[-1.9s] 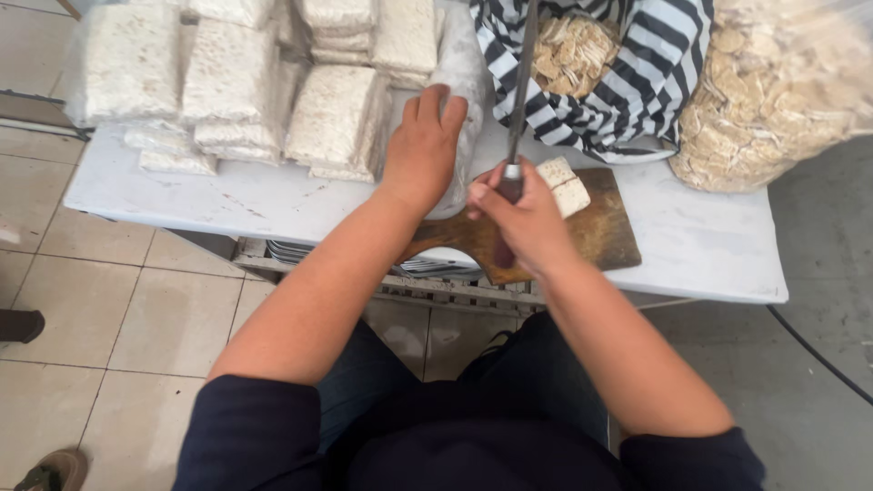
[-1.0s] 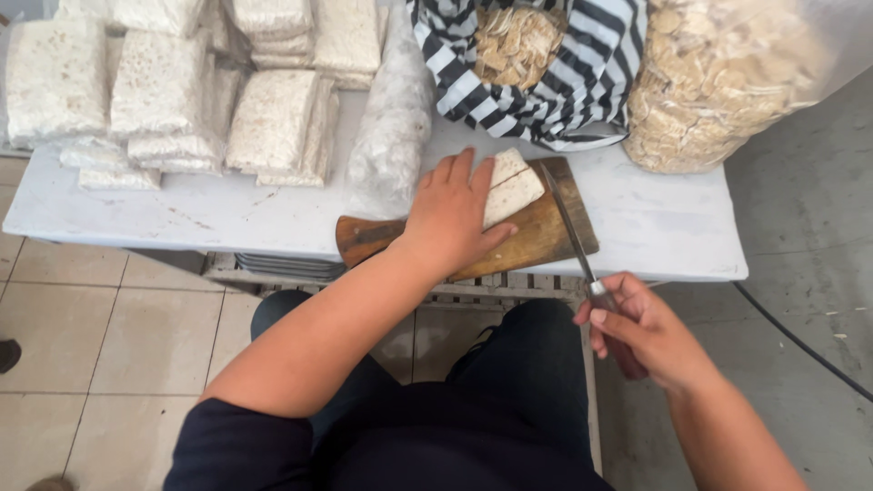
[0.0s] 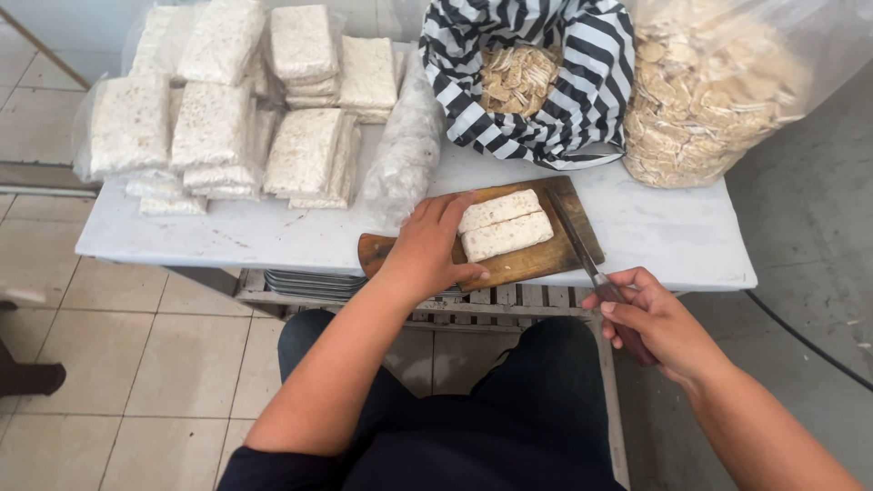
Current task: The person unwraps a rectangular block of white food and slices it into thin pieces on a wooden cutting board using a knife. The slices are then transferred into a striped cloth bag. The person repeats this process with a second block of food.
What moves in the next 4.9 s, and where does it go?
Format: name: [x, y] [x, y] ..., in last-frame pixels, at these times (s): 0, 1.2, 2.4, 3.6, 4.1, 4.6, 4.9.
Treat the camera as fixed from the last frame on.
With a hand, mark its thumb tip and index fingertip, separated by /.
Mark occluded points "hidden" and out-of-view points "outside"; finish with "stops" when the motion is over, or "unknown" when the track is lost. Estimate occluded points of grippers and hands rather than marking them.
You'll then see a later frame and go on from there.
knife with brown handle: [597, 277] [577, 281] [574, 282] [566, 266] [579, 286] [580, 288] [573, 278]
left hand: [485, 278]/[472, 193] [497, 266]/[489, 205] [535, 254]/[528, 204] [535, 246]/[534, 214] stops
right hand: [606, 306]/[602, 284] [584, 309]/[583, 290] [585, 315]/[580, 294] [577, 287]/[577, 284] [592, 310]/[591, 308] [598, 315]/[595, 309] [587, 302]/[585, 300]

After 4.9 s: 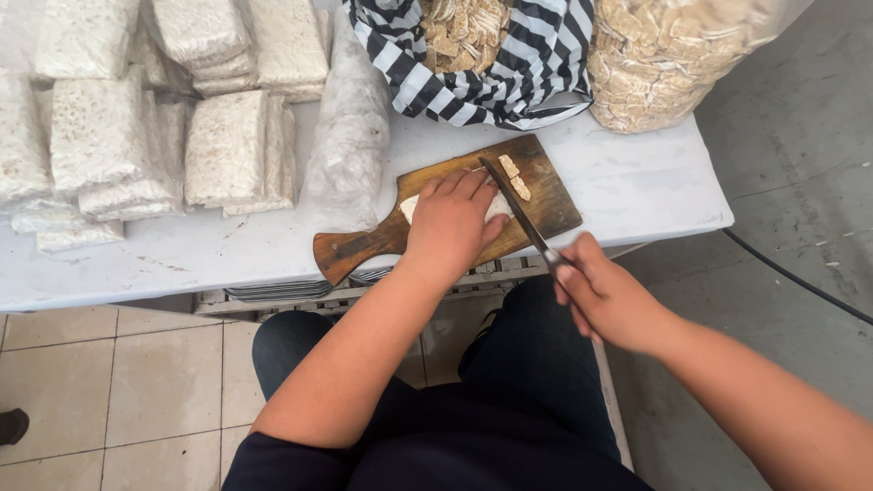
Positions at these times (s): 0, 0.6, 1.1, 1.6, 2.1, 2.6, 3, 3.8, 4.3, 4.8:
knife with brown handle: [544, 248] [548, 255] [551, 255] [536, 244] [550, 249] [554, 262] [535, 242] [557, 264] [532, 241] [547, 256]
right hand: [562, 272]/[560, 269] [565, 279]/[563, 276] [572, 280]/[568, 279] [548, 264]/[554, 265] [566, 269]/[564, 266] [573, 286]/[571, 285] [549, 264]/[552, 263] [577, 288]/[573, 285] [543, 260]/[546, 260] [563, 275]/[561, 273]

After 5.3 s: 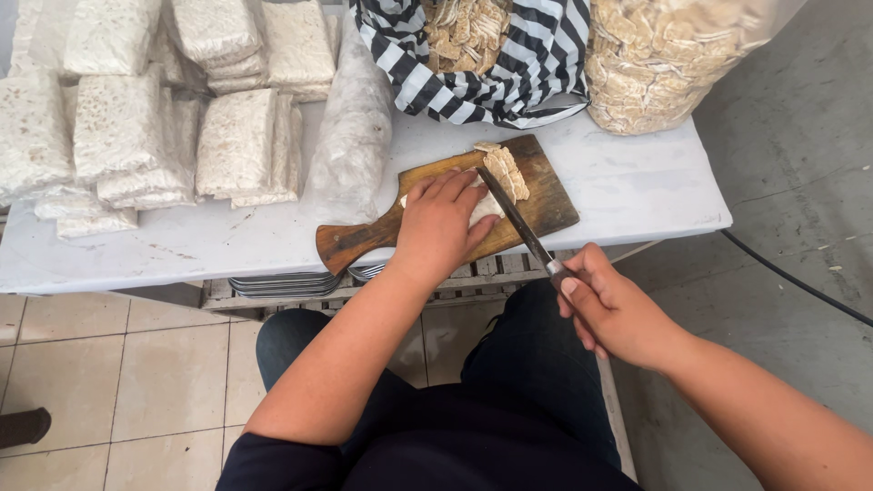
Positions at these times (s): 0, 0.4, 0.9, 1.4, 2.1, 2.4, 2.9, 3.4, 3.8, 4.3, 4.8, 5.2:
knife with brown handle: [546, 259] [525, 237] [545, 245] [539, 253] [537, 255] [543, 253] [524, 244] [555, 285] [540, 244] [523, 243] [558, 290] [538, 250]
right hand: [565, 283]/[563, 283] [541, 258]/[543, 258] [561, 263]/[560, 264] [555, 277]/[555, 273] [553, 273]/[551, 270] [560, 274]/[558, 272] [536, 262]/[538, 261] [575, 311]/[578, 314] [557, 265]/[555, 262] [536, 261]/[540, 261] [577, 316]/[580, 319] [556, 274]/[555, 273]

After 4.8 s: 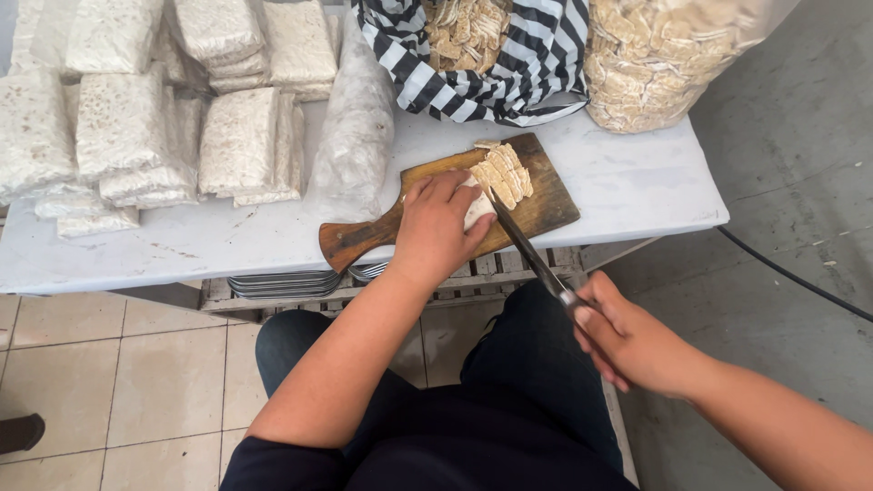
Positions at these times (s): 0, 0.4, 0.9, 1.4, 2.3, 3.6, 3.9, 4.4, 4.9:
knife with brown handle: [558, 288] [537, 247] [520, 241] [541, 267] [523, 247] [542, 250] [535, 246] [548, 269] [545, 258]
right hand: [577, 313]/[579, 316] [556, 271]/[554, 270] [533, 259]/[538, 258] [562, 289]/[560, 291] [538, 268]/[540, 268] [562, 274]/[557, 270] [553, 269]/[551, 264] [562, 288]/[564, 289] [564, 282]/[562, 279]

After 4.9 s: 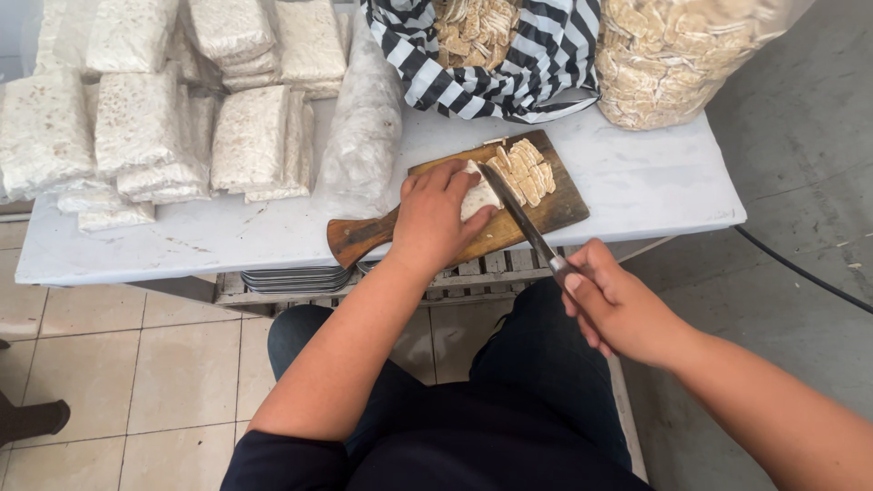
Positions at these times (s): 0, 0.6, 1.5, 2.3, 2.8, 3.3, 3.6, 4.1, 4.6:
knife with brown handle: [551, 256] [520, 223] [534, 241] [548, 267] [543, 245] [566, 255] [584, 251] [559, 252] [549, 242]
left hand: [487, 212]/[473, 178] [488, 212]/[473, 180] [487, 212]/[472, 180] [486, 212]/[468, 177] [477, 181]/[470, 159] [486, 135]/[481, 132] [503, 127]/[496, 127] [490, 276]/[469, 157] [488, 257]/[455, 152]
right hand: [570, 281]/[568, 278] [530, 237]/[534, 237] [552, 264]/[550, 263] [562, 288]/[566, 288] [560, 261]/[556, 259] [592, 280]/[581, 273] [607, 277]/[595, 265] [587, 275]/[572, 261] [571, 255]/[556, 247]

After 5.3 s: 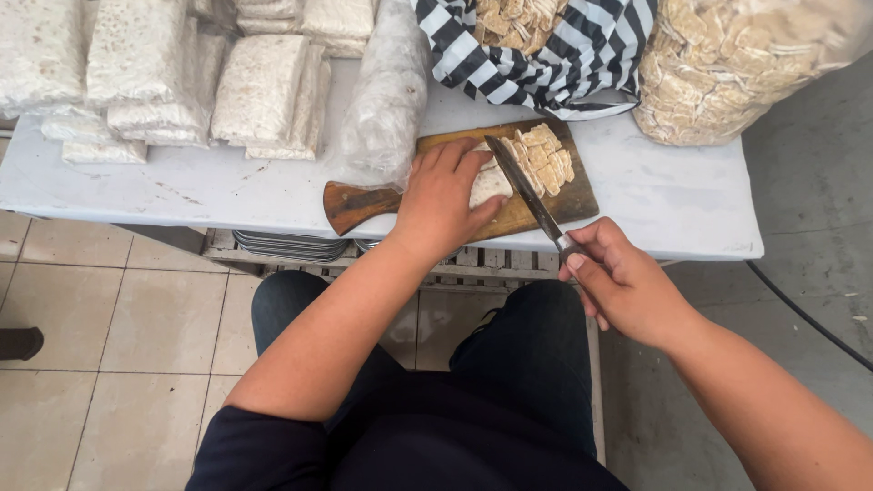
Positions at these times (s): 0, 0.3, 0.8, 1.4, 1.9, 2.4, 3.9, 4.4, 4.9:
knife with brown handle: [559, 237] [556, 239] [532, 219] [553, 234] [542, 232] [572, 280] [556, 249] [527, 217] [576, 275]
right hand: [574, 260]/[568, 246] [571, 264]/[565, 249] [539, 237]/[540, 230] [565, 255]/[560, 249] [550, 250]/[549, 244] [580, 302]/[576, 294] [569, 272]/[563, 264] [534, 236]/[538, 230] [589, 297]/[581, 290]

